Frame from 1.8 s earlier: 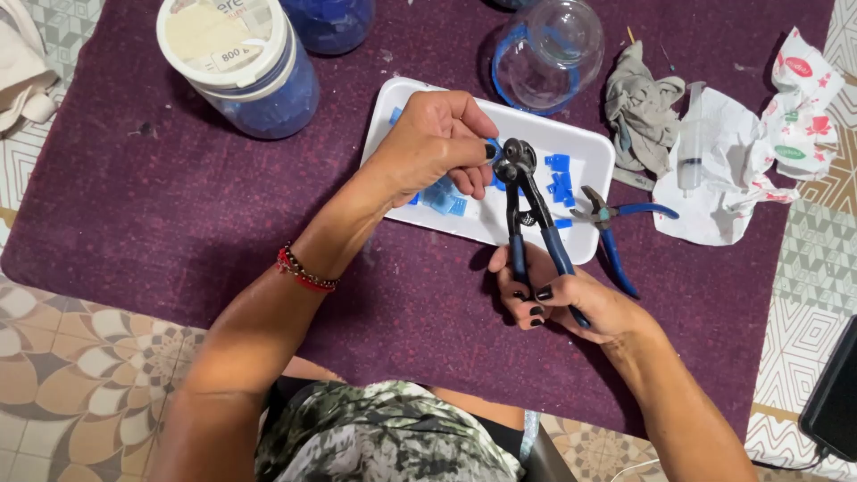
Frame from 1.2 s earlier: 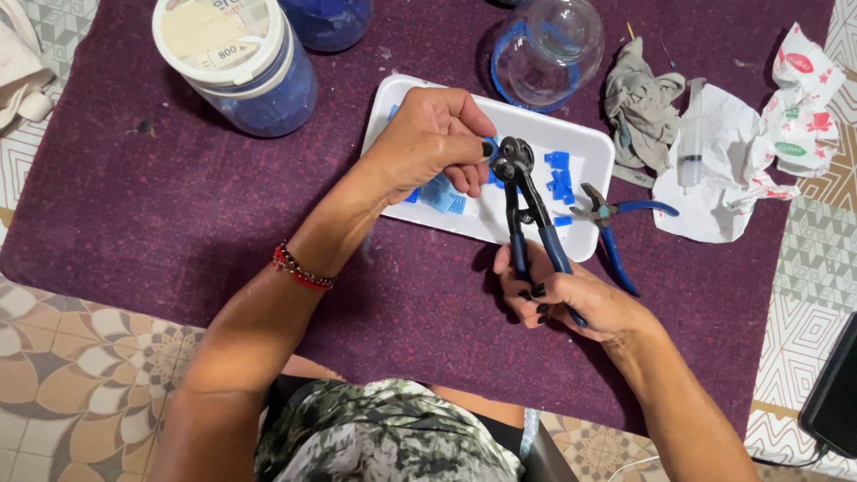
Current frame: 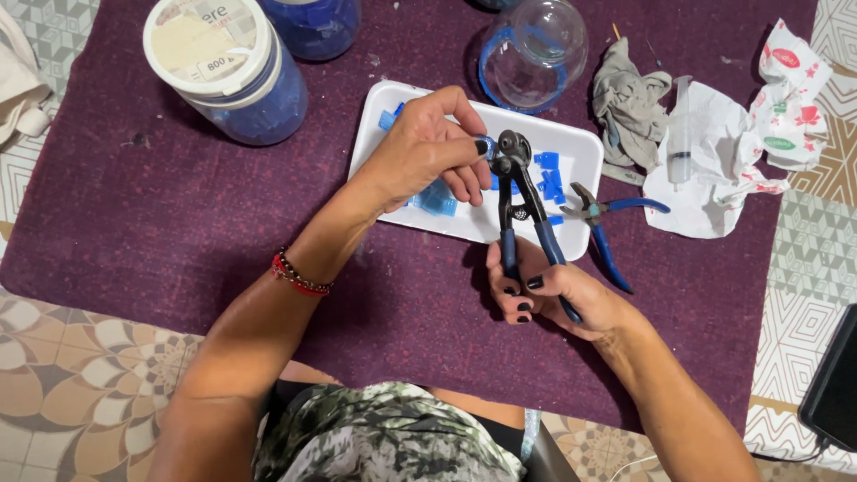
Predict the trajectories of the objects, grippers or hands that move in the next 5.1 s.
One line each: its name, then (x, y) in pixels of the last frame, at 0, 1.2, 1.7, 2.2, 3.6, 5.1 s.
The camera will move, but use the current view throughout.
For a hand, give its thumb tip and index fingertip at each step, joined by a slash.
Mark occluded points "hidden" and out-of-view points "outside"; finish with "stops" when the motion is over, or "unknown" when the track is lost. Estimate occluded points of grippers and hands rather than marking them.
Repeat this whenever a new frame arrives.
right hand: (537, 294)/(491, 265) (539, 295)/(490, 272) (534, 304)/(482, 268) (527, 289)/(495, 271) (513, 283)/(503, 272) (538, 290)/(488, 262)

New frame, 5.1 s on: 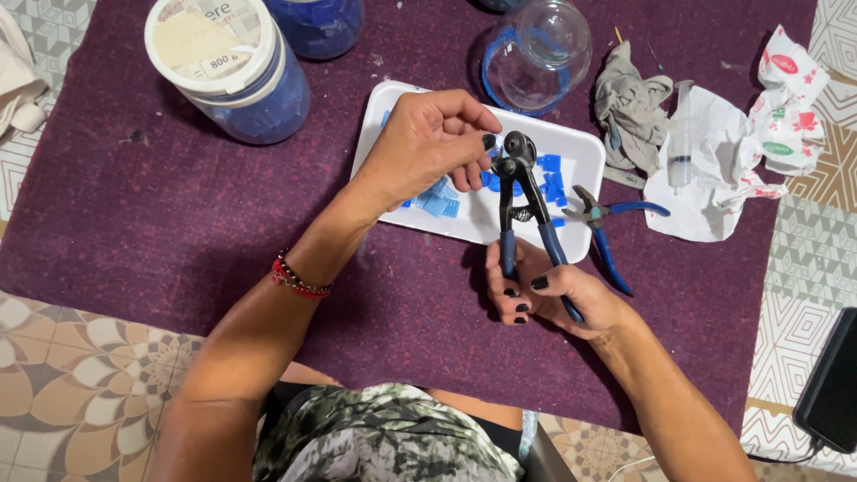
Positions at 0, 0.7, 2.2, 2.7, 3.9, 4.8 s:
wheeled tile nippers with blue handles: (522, 208) (518, 211) (518, 211) (518, 215) (539, 199) (521, 213)
left hand: (483, 150)/(499, 136) (483, 150)/(489, 142) (478, 154)/(483, 146) (479, 159)/(482, 153) (492, 141)/(487, 137) (481, 156)/(494, 145)
right hand: (541, 292)/(490, 265) (523, 299)/(493, 273) (521, 295)/(498, 279) (536, 305)/(489, 277) (546, 278)/(516, 255) (540, 298)/(493, 271)

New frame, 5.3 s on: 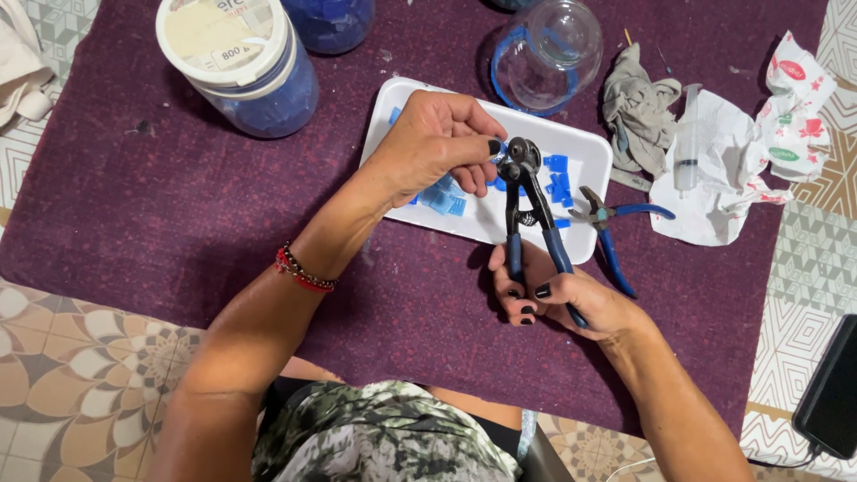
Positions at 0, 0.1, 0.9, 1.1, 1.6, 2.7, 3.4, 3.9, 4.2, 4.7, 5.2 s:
wheeled tile nippers with blue handles: (529, 213) (529, 214) (530, 212) (530, 211) (534, 207) (529, 213) (527, 214) (525, 214) (526, 209) (549, 196) (538, 200)
dark blue glass mosaic tile: (499, 151) (499, 153) (498, 151) (499, 153) (501, 144) (500, 149) (501, 151) (498, 152) (495, 150) (502, 112) (499, 121)
left hand: (493, 155)/(505, 145) (492, 154)/(505, 146) (489, 154)/(504, 145) (492, 157)/(507, 147) (491, 145)/(512, 133) (493, 151)/(508, 140) (495, 151)/(508, 144) (492, 153)/(507, 148) (492, 149)/(507, 142) (475, 122)/(510, 97) (494, 123)/(508, 86)
right hand: (545, 304)/(494, 267) (549, 304)/(496, 269) (536, 297)/(517, 275) (543, 300)/(521, 275) (550, 291)/(503, 265) (544, 304)/(498, 268) (541, 304)/(489, 269) (539, 304)/(485, 268) (527, 288)/(494, 267) (556, 273)/(514, 250) (546, 274)/(506, 257)

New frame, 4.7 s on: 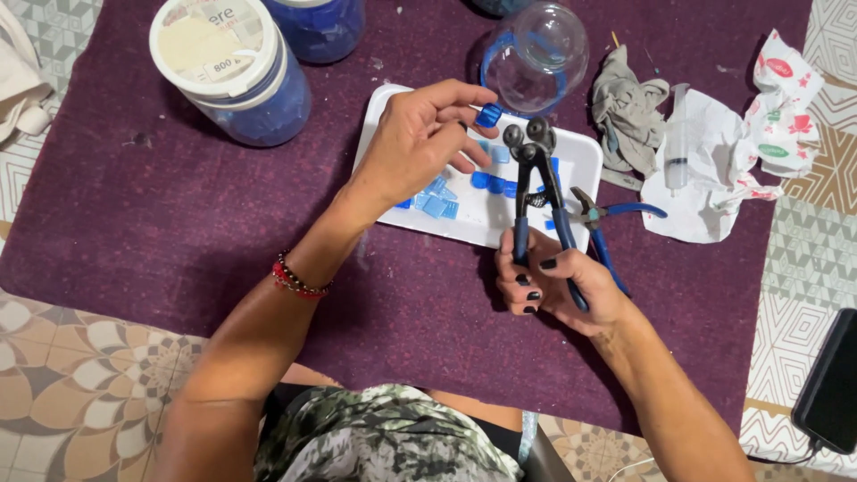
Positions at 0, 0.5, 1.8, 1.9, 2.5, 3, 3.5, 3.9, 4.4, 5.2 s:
wheeled tile nippers with blue handles: (538, 197) (529, 201) (527, 202) (528, 203) (613, 172) (602, 176) (600, 177) (590, 182) (582, 185) (606, 174)
dark blue glass mosaic tile: (489, 115) (487, 124) (489, 103) (487, 98) (469, 162) (475, 200) stops
left hand: (463, 126)/(497, 100) (483, 126)/(495, 89) (485, 111)/(477, 79) (482, 103)/(478, 95) (455, 154)/(477, 164) (473, 192)/(475, 196) (455, 208)/(455, 176) (455, 204)/(466, 183) (458, 197)/(466, 184) (479, 210)/(471, 171)
right hand: (548, 273)/(506, 251) (538, 274)/(499, 258) (535, 276)/(498, 258) (536, 276)/(499, 260) (591, 267)/(564, 232) (582, 273)/(555, 234) (579, 272)/(554, 234) (570, 278)/(543, 229) (564, 281)/(537, 233) (579, 267)/(558, 231)

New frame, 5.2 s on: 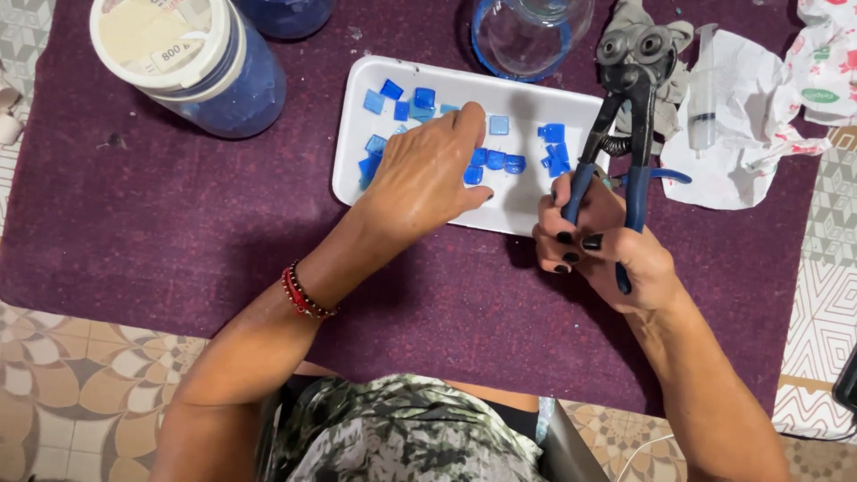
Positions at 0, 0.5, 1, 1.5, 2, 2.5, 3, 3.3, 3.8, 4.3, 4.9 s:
wheeled tile nippers with blue handles: (617, 139) (614, 143) (606, 147) (607, 145) (603, 147) (605, 146) (603, 145) (600, 145) (587, 160) (600, 118) (593, 149)
dark blue glass mosaic tile: (473, 175) (469, 171) (460, 144) (463, 148) stops
left hand: (480, 187)/(468, 144) (466, 179)/(467, 153) (456, 148)/(449, 125) (453, 150)/(482, 132) (449, 157)/(490, 118) (452, 160)/(488, 128) (426, 132)/(462, 104) (436, 144)/(472, 120) (454, 201)/(473, 185) (437, 154)/(433, 157) (428, 149)/(432, 143)
right hand: (589, 248)/(565, 208) (587, 255)/(559, 200) (584, 256)/(555, 212) (586, 257)/(557, 211) (581, 260)/(552, 204) (583, 261)/(553, 205) (586, 258)/(556, 212) (581, 259)/(553, 213) (574, 273)/(544, 220) (573, 233)/(547, 185) (563, 253)/(546, 215)

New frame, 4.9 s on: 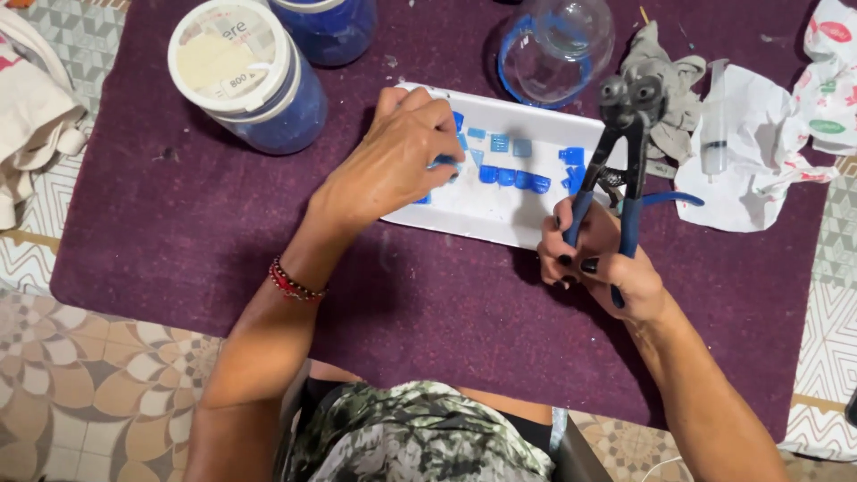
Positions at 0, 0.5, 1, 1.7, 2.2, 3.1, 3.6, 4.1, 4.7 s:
wheeled tile nippers with blue handles: (613, 174) (617, 180) (616, 178) (616, 177) (593, 193) (535, 211) stops
dark blue glass mosaic tile: (423, 199) (423, 199) (423, 199) (423, 199) (435, 176) (487, 160) (486, 158) (485, 158) (476, 149)
left hand: (455, 169)/(459, 164) (462, 169)/(469, 175) (490, 187)/(487, 165) (402, 184)/(422, 178) (435, 185)/(440, 178) (457, 156)/(497, 132) (461, 154)/(498, 134) (473, 157)/(497, 130) (478, 163)/(489, 135)
right hand: (584, 269)/(567, 233) (585, 281)/(564, 231) (586, 270)/(568, 236) (583, 275)/(570, 239) (582, 296)/(550, 250) (554, 307)/(503, 269) stops

